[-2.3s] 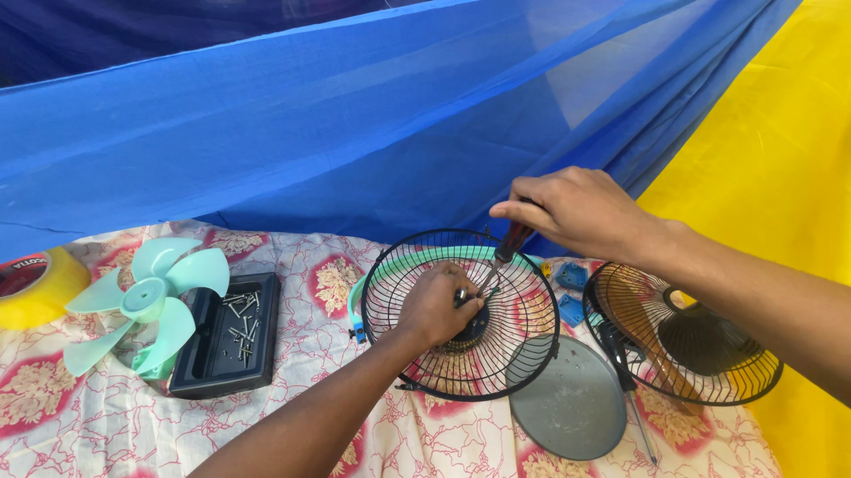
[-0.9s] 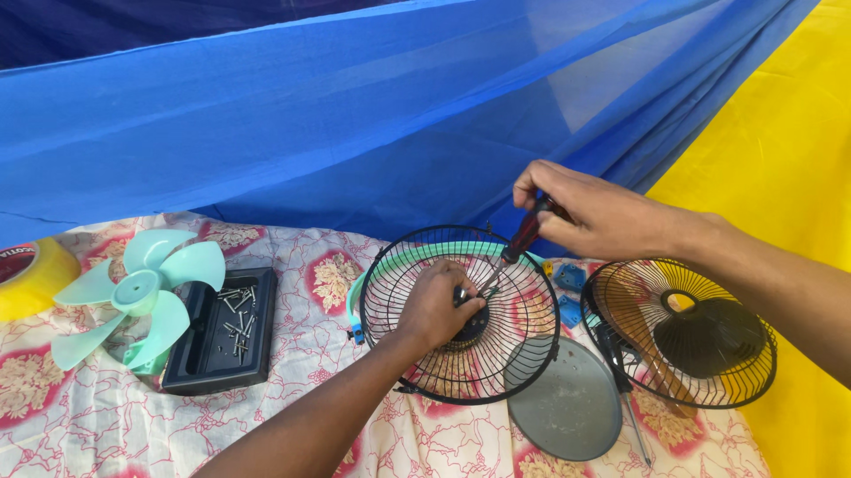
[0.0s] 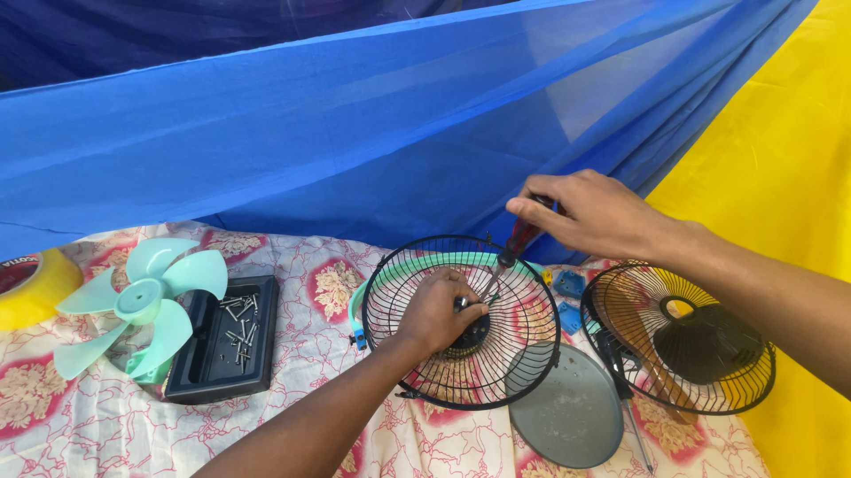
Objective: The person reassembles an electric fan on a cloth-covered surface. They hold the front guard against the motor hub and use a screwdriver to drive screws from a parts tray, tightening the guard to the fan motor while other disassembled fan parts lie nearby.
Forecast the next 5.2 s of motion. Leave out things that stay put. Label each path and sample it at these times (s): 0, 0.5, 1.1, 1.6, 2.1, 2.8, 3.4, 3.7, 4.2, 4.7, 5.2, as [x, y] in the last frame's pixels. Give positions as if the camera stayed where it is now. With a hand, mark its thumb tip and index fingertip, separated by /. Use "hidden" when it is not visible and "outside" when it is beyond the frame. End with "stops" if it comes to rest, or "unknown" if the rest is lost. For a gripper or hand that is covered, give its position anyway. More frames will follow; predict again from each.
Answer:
right hand: [516, 213]/[524, 210] [523, 211]/[500, 195] [504, 216]/[547, 210] [505, 227]/[520, 207] [525, 224]/[512, 201] [525, 217]/[504, 187] [519, 225]/[543, 208] [533, 230]/[512, 202] [506, 232]/[513, 212] [511, 231]/[546, 233] [508, 225]/[541, 215]

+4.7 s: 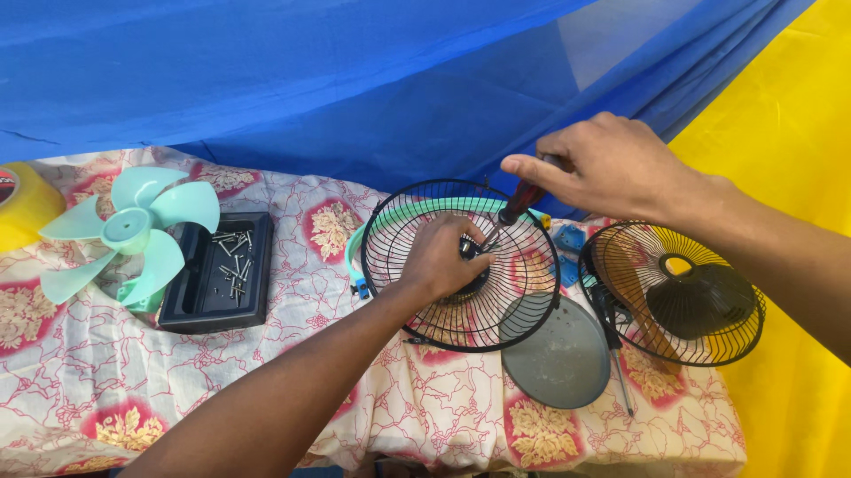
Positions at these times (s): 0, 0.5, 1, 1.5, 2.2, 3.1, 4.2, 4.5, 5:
right hand: [521, 175]/[556, 179] [519, 167]/[554, 158] [548, 165]/[535, 129] [537, 177]/[584, 177] [511, 179]/[552, 170] [540, 179]/[523, 154] [544, 182]/[526, 148] [530, 180]/[576, 179] [537, 181]/[562, 165]

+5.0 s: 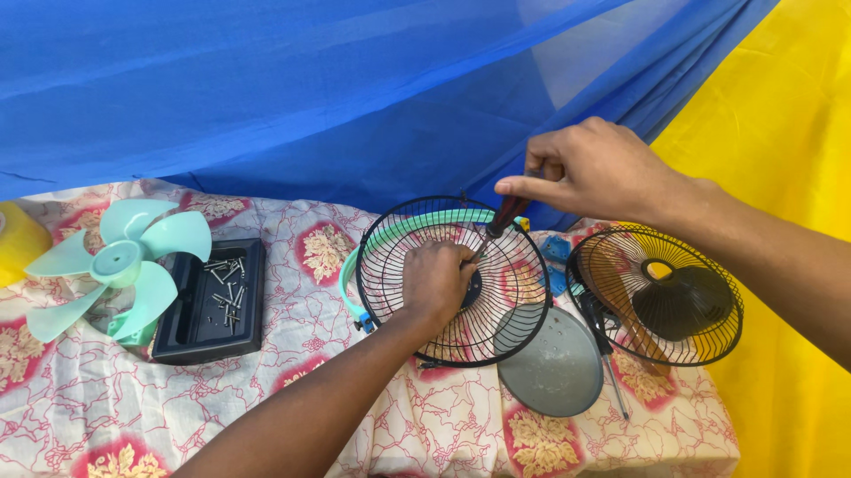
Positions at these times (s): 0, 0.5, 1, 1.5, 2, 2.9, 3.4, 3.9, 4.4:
right hand: [520, 196]/[543, 181] [506, 184]/[554, 189] [516, 196]/[515, 178] [515, 199]/[504, 172] [521, 191]/[578, 202] [509, 189]/[521, 169] [512, 201]/[538, 181] [535, 197]/[504, 167] [522, 185]/[561, 180]

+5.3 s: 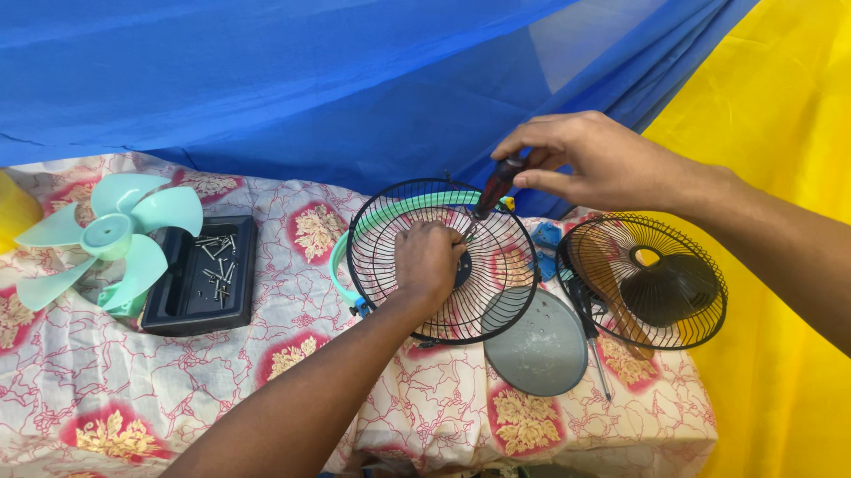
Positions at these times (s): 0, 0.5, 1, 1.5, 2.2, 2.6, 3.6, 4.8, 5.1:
screwdriver with dark red handle: [487, 203] [491, 204] [486, 207] [484, 198] [485, 200] [486, 202] [484, 209] [490, 206] [468, 194]
right hand: [514, 182]/[500, 153] [492, 163]/[542, 178] [487, 183]/[523, 171] [510, 177]/[494, 151] [490, 164]/[523, 158] [496, 172]/[516, 157] [489, 190]/[496, 159] [495, 170]/[552, 171] [513, 174]/[489, 134]

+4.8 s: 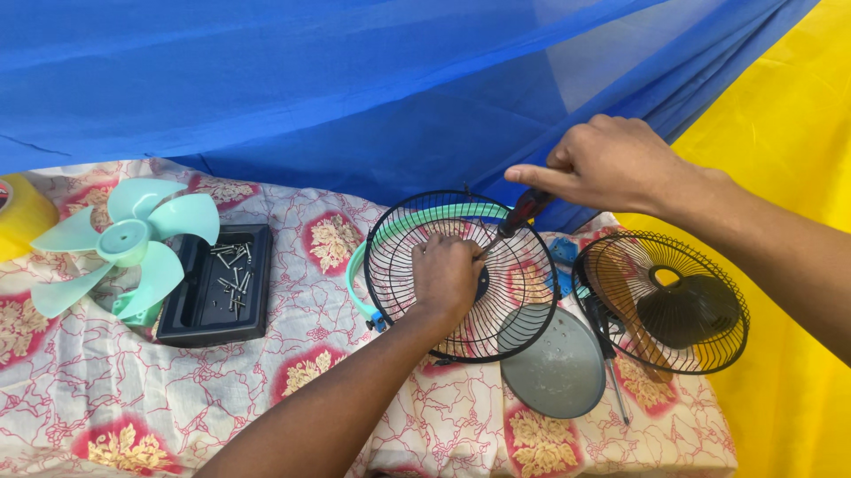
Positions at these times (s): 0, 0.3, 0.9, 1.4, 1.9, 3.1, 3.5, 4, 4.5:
screwdriver with dark red handle: [512, 222] [493, 211] [505, 219] [503, 213] [510, 223] [516, 208] [502, 216] [512, 222] [507, 216]
left hand: [484, 262]/[479, 258] [481, 261]/[479, 262] [484, 263]/[480, 261] [485, 264]/[481, 255] [471, 276]/[474, 252] [477, 261]/[475, 259] [476, 261]/[472, 258] [479, 264]/[474, 258] [478, 268]/[472, 242]
right hand: [519, 187]/[576, 188] [540, 193]/[515, 151] [516, 185]/[552, 179] [535, 183]/[517, 156] [518, 180]/[576, 195] [557, 173]/[540, 155] [538, 189]/[518, 168] [519, 175]/[578, 194] [528, 185]/[528, 164]

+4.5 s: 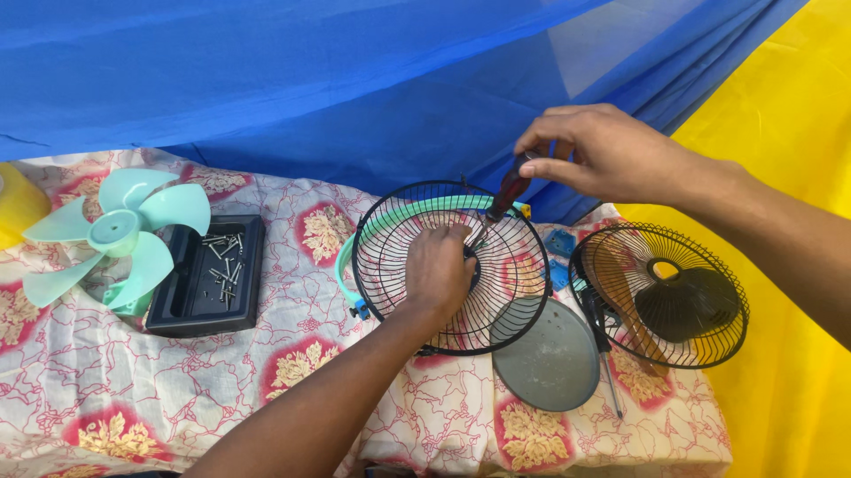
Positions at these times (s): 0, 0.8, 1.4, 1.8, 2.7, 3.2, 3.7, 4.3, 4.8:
left hand: [474, 260]/[467, 234] [486, 251]/[480, 248] [481, 252]/[476, 248] [478, 253]/[471, 249] [471, 256]/[472, 246] [480, 249]/[473, 246] [474, 250]/[462, 219] stops
right hand: [521, 176]/[522, 154] [534, 183]/[567, 182] [521, 191]/[549, 178] [519, 197]/[570, 192] [521, 185]/[518, 163] [527, 186]/[514, 163] [524, 182]/[511, 156] [522, 181]/[529, 163] [516, 188]/[502, 157]

